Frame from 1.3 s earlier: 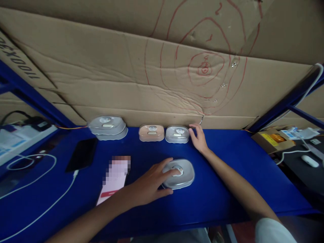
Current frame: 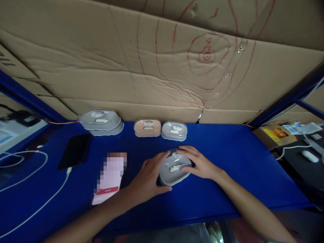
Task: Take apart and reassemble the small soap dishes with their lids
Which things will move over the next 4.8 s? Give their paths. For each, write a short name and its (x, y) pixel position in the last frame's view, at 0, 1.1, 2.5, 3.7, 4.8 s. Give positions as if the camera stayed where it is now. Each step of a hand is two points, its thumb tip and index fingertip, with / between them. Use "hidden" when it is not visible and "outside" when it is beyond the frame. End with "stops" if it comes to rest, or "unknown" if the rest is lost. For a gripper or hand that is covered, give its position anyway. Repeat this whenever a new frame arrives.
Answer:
clear soap dish lid with sticker: (176, 162) (196, 131) (196, 131) (196, 131) (169, 159)
grey slotted soap dish shell: (175, 171) (172, 160) (192, 145) (170, 162) (174, 167)
cream soap dish base: (175, 169) (172, 161) (175, 163) (170, 162) (174, 166)
left hand: (170, 187)/(169, 153) (171, 176)/(164, 148) (162, 163)/(161, 149) (170, 175)/(164, 149) (168, 177)/(169, 153)
right hand: (181, 169)/(176, 150) (179, 174)/(171, 158) (179, 178)/(173, 159) (182, 164)/(175, 156) (187, 160)/(183, 152)

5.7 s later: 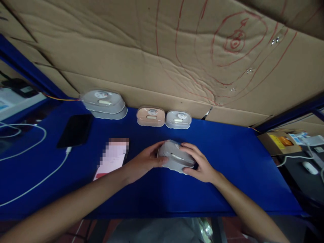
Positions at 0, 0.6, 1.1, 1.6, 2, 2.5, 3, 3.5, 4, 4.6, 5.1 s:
clear soap dish lid with sticker: (177, 154) (177, 151) (175, 150) (175, 154) (173, 159) (175, 163) (175, 163) (204, 142) (204, 123) (187, 118) (187, 118)
grey slotted soap dish shell: (176, 158) (176, 156) (175, 154) (175, 159) (173, 163) (174, 167) (174, 165) (203, 145) (204, 126) (187, 121) (187, 121)
cream soap dish base: (176, 157) (176, 155) (175, 154) (175, 158) (173, 163) (174, 166) (174, 165) (204, 145) (204, 126) (186, 121) (186, 121)
clear lid of pink soap dish: (151, 114) (151, 114) (151, 114) (151, 114) (151, 114) (151, 114) (151, 114) (151, 114) (154, 137) (173, 160) (180, 140)
pink slotted soap dish shell: (151, 117) (151, 117) (151, 117) (151, 117) (151, 117) (151, 117) (151, 117) (151, 117) (154, 141) (172, 170) (179, 168)
cream base of pink soap dish: (151, 117) (151, 117) (151, 117) (151, 117) (151, 117) (151, 117) (151, 117) (151, 117) (152, 140) (171, 168) (179, 168)
left hand: (169, 158)/(171, 142) (169, 160)/(170, 141) (168, 160)/(170, 139) (169, 163)/(172, 143) (170, 169)/(172, 144) (168, 171)/(174, 148) (170, 173)/(174, 147) (152, 129)/(152, 114) (153, 149)/(153, 134) (171, 178)/(170, 143) (167, 182)/(173, 157)
right hand: (182, 172)/(180, 149) (182, 173)/(181, 149) (181, 171)/(179, 150) (185, 180)/(179, 153) (181, 187)/(179, 156) (184, 198)/(179, 159) (180, 196)/(176, 159) (207, 156)/(205, 141) (207, 132)/(208, 121) (177, 171)/(171, 153) (184, 165)/(180, 148)

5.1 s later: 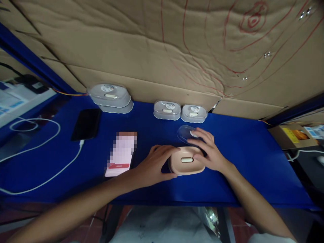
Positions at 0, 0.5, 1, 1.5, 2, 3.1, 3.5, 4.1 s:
clear lid of pink soap dish: (188, 134) (197, 131) (197, 131) (197, 131) (197, 131) (182, 140) (180, 149) (181, 152)
pink slotted soap dish shell: (187, 161) (187, 148) (209, 130) (214, 129) (183, 152) (176, 149) (178, 152) (179, 154)
cream base of pink soap dish: (187, 161) (182, 160) (192, 158) (167, 135) (171, 157) (177, 149) (177, 151) (178, 152)
left hand: (175, 174)/(181, 150) (175, 166)/(174, 137) (174, 176)/(181, 163) (156, 132)/(173, 139) (178, 173)/(170, 137) (176, 161)/(170, 132) (176, 167)/(172, 134) (174, 167)/(175, 135)
right hand: (191, 158)/(188, 142) (190, 159)/(189, 149) (223, 127)/(210, 128) (228, 126)/(210, 119) (187, 170)/(184, 145) (191, 156)/(188, 136) (183, 167)/(179, 148) (181, 169)/(177, 152)

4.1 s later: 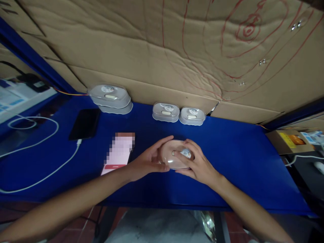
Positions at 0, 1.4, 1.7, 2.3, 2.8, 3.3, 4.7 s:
clear lid of pink soap dish: (177, 154) (208, 117) stops
pink slotted soap dish shell: (175, 156) (208, 121) stops
cream base of pink soap dish: (175, 155) (206, 120) stops
clear soap dish lid with sticker: (166, 110) (183, 151) (187, 142) (201, 135) stops
grey slotted soap dish shell: (166, 113) (181, 154) (179, 155) (176, 153) (197, 132) (176, 148) (185, 138)
cream soap dish base: (166, 113) (181, 152) (179, 155) (176, 154) (177, 152) (165, 147) (175, 155)
left hand: (171, 169)/(173, 137) (170, 164)/(175, 139) (169, 168)/(173, 137) (175, 169)/(172, 135) (168, 154)/(167, 129) (174, 163)/(166, 127) (168, 170)/(170, 137)
right hand: (178, 172)/(174, 154) (193, 144)/(195, 124) (187, 157)/(187, 136) (180, 166)/(176, 149) (209, 134)/(193, 133) (182, 163)/(177, 146) (193, 147)/(186, 142)

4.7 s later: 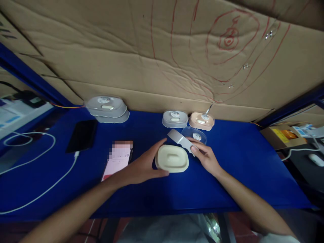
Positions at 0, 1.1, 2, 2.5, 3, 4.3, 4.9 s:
clear soap dish lid with sticker: (194, 136) (194, 136) (194, 136) (170, 152) (173, 154) (200, 144) (223, 121)
grey slotted soap dish shell: (181, 141) (186, 145) (169, 160) (170, 156) (172, 158) (199, 147) (222, 124)
cream soap dish base: (173, 159) (170, 160) (169, 159) (172, 156) (173, 158) (199, 147) (222, 124)
left hand: (167, 174)/(167, 141) (167, 170)/(159, 137) (171, 163)/(165, 140) (174, 169)/(164, 142) (175, 173)/(168, 142) (170, 162)/(171, 147) (174, 141)/(178, 126)
right hand: (189, 149)/(183, 145) (198, 143)/(190, 147) (190, 152)/(185, 139) (177, 170)/(174, 147) (176, 177)/(174, 150) (205, 157)/(200, 141) (225, 129)/(227, 118)

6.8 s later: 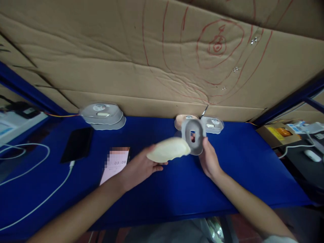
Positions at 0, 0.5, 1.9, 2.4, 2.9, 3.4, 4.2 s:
clear soap dish lid with sticker: hidden (186, 139) (186, 139) (178, 142) (169, 151) (169, 152) (178, 165)
grey slotted soap dish shell: (193, 136) (176, 150) (169, 161) (167, 158) (165, 156) (164, 157) (163, 167)
cream soap dish base: (169, 150) (167, 161) (170, 161) (167, 157) (167, 156) (165, 157) (166, 166)
left hand: (159, 150)/(163, 143) (170, 172)/(159, 139) (170, 173)/(164, 143) (169, 167)/(162, 143) (167, 168)/(161, 142) (168, 172)/(158, 142) (170, 191)/(166, 148)
right hand: (203, 139)/(192, 136) (182, 164)/(177, 150) (182, 164)/(175, 151) (189, 151)/(182, 140) (179, 171)/(178, 150) (181, 172)/(178, 150) (178, 191)/(180, 161)

